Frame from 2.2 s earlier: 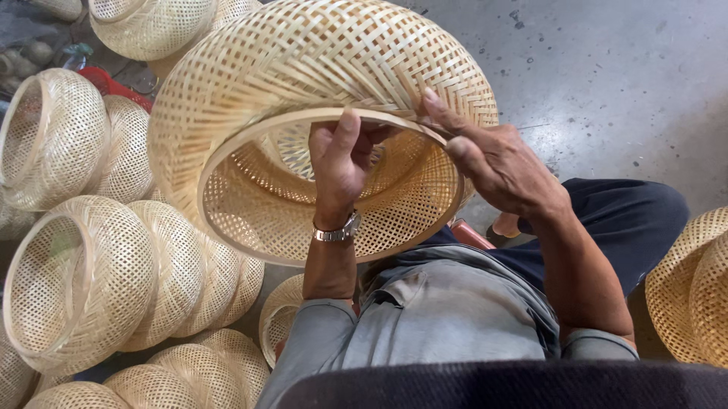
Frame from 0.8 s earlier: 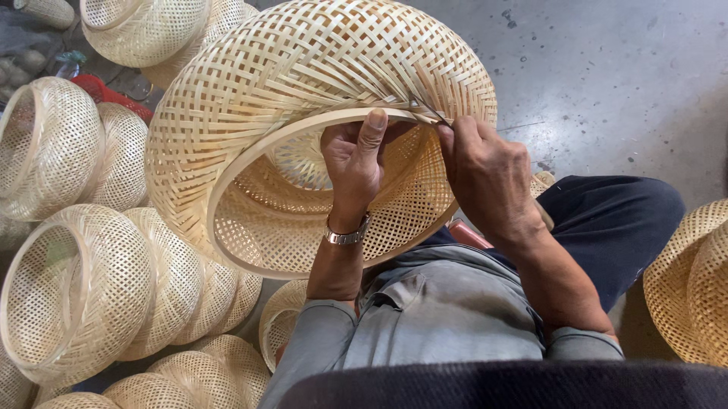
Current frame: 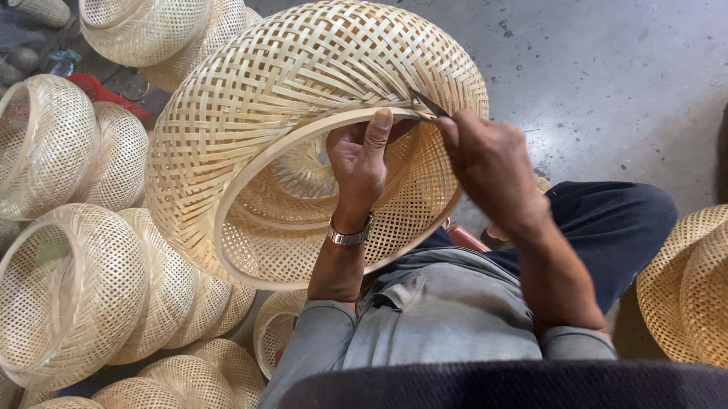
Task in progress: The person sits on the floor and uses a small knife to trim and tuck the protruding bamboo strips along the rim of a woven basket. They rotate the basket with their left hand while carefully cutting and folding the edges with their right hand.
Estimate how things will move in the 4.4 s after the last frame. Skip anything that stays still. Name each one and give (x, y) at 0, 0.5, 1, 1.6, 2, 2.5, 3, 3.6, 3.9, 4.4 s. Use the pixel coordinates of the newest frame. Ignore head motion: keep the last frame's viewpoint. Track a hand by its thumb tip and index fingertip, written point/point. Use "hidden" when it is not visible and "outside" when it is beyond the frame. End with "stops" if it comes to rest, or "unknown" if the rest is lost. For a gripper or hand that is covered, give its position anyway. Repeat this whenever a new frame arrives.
woven bamboo basket: (317, 142) (320, 138) (322, 136) (323, 134) stops
wooden-handled knife: (436, 109) (438, 103) (457, 108) (448, 109) (436, 118) (441, 111) (443, 115) (440, 109) (444, 99) (456, 102)
left hand: (383, 118)/(386, 105) (377, 125)/(380, 113) (372, 117)/(375, 122) (351, 114)/(359, 99) (367, 117)/(364, 102) (372, 118)/(369, 103) (373, 119)/(371, 104) (376, 115)/(374, 102) (374, 121)/(373, 106) (366, 117)/(367, 105)
right hand: (441, 125)/(453, 146) (454, 101)/(454, 128) (465, 125)/(461, 123) (462, 121)/(437, 111) (449, 130)/(473, 124) (442, 124)/(464, 131) (446, 131)/(467, 142) (443, 125)/(465, 135) (444, 119)/(461, 131) (469, 125)/(485, 131)

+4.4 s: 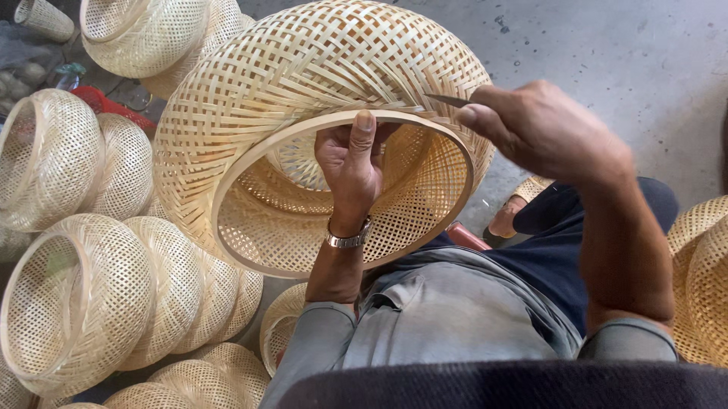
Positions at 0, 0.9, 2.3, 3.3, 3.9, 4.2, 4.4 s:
wooden-handled knife: (452, 101) (459, 116) (451, 121) (429, 106) (417, 98) stops
left hand: (361, 118)/(362, 106) (357, 120)/(362, 110) (355, 113)/(362, 103) (379, 123)/(376, 108) stops
right hand: (464, 123)/(481, 129) (435, 133)/(428, 82) (436, 150)/(422, 104) (433, 121)/(470, 120) (427, 110)/(453, 125) (423, 114)/(450, 127) (422, 115)/(448, 126)

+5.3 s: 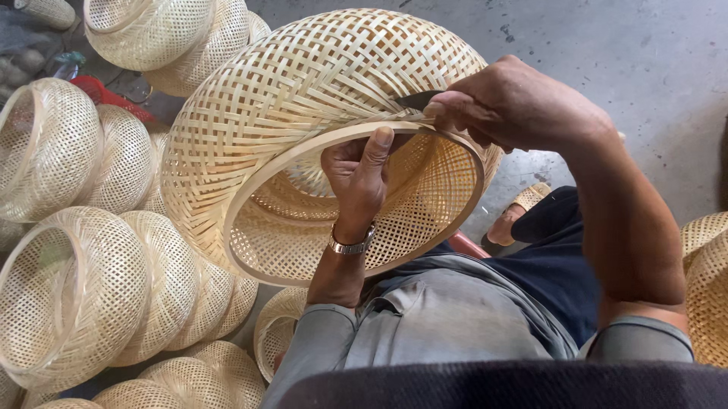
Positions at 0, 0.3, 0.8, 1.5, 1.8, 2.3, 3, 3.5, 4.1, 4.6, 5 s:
wooden-handled knife: (421, 100) (420, 111) (413, 114) (410, 112) (434, 112) (436, 132) (434, 126) (431, 132) (430, 126) (431, 129) (435, 129)
left hand: (384, 132)/(383, 121) (356, 129)/(340, 107) (367, 123)/(344, 100) (364, 120)/(344, 97) (358, 116)/(345, 100) (370, 116)/(351, 99) stops
right hand: (438, 105)/(443, 119) (438, 114)/(447, 126) (428, 109)/(448, 140) (423, 118)/(435, 125) (443, 128)/(467, 137) (445, 147)/(479, 146) (443, 141)/(470, 150) (443, 147)/(475, 147) (441, 140)/(474, 151) (446, 143)/(476, 146) (450, 145)/(482, 144)

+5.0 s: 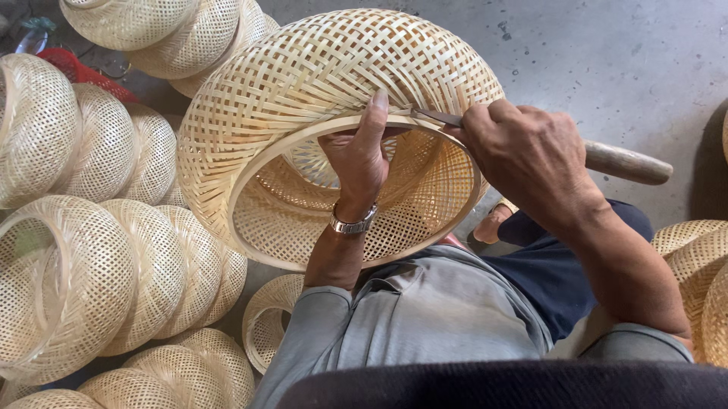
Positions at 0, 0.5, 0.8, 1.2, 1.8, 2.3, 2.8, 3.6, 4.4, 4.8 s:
wooden-handled knife: (444, 118) (444, 117) (441, 113) (438, 112) (438, 104) (485, 121) (433, 141) hidden (534, 108) (472, 59)
left hand: (379, 102)/(363, 82) (381, 102)/(361, 81) (381, 101)/(362, 81) (381, 100)/(361, 79) (384, 101)/(369, 82) (378, 101)/(360, 81) (375, 99)/(365, 77) (380, 97)/(341, 74) (363, 112)/(364, 97) (371, 112)/(382, 105)
right hand: (459, 135)/(491, 135) (466, 130)/(495, 131) (455, 130)/(486, 135) (446, 131)/(476, 136) (450, 119)/(462, 134) (464, 139)/(458, 94) (423, 170)/(414, 101) (420, 165)/(419, 95) (478, 109)/(488, 64) (419, 108)/(451, 28)

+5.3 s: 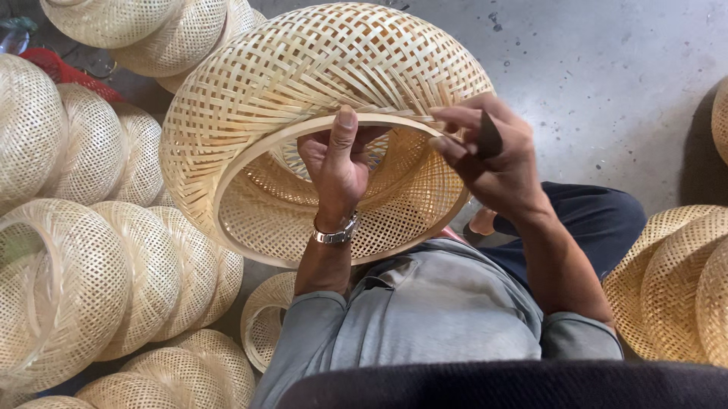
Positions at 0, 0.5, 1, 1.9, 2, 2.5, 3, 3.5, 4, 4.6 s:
wooden-handled knife: (488, 136) (472, 136) (459, 146) (439, 169) (438, 169) (450, 167) (457, 162) (436, 166) (494, 143) (463, 149)
left hand: (345, 114)/(356, 101) (347, 115)/(356, 102) (346, 121)/(356, 105) (346, 119)/(357, 107) (348, 117)/(365, 111) (346, 116)/(358, 109) (355, 124)/(343, 105) (346, 125)/(346, 106) (323, 116)/(332, 110) (326, 115)/(336, 102)
right hand: (435, 139)/(437, 114) (421, 155)/(420, 114) (418, 159)/(424, 104) (403, 176)/(415, 116) (405, 175)/(417, 115) (415, 172)/(426, 117) (412, 170)/(420, 116) (403, 175)/(412, 111) (440, 140)/(462, 87) (421, 150)/(442, 94)

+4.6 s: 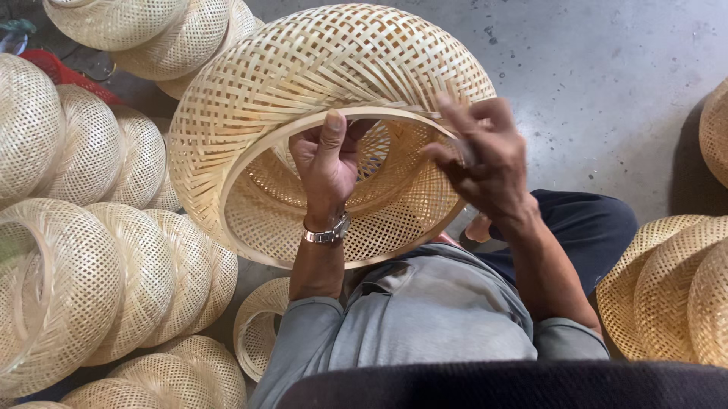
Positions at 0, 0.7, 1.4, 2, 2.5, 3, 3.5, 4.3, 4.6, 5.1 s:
woven bamboo basket: (331, 135) (326, 120) (325, 126) (321, 132) (319, 133) stops
wooden-handled knife: (464, 151) (498, 141) (461, 123) (437, 116) (423, 111) (417, 109) (413, 102) (408, 103) (418, 110) (421, 103)
left hand: (331, 116)/(341, 104) (353, 87)/(355, 67) (362, 104)/(344, 81) (366, 115)/(358, 100) (369, 121)/(360, 98) (368, 119)/(363, 102) (366, 119)/(357, 97) (361, 121)/(354, 94) (357, 118)/(350, 97) (353, 120)/(347, 98)
right hand: (423, 152)/(444, 98) (453, 156)/(501, 97) (465, 135)/(488, 137) (441, 129)/(472, 134) (431, 127)/(462, 126) (425, 127)/(452, 133) (421, 117)/(447, 133) (418, 121)/(445, 127) (427, 124)/(452, 142) (427, 121)/(454, 138)

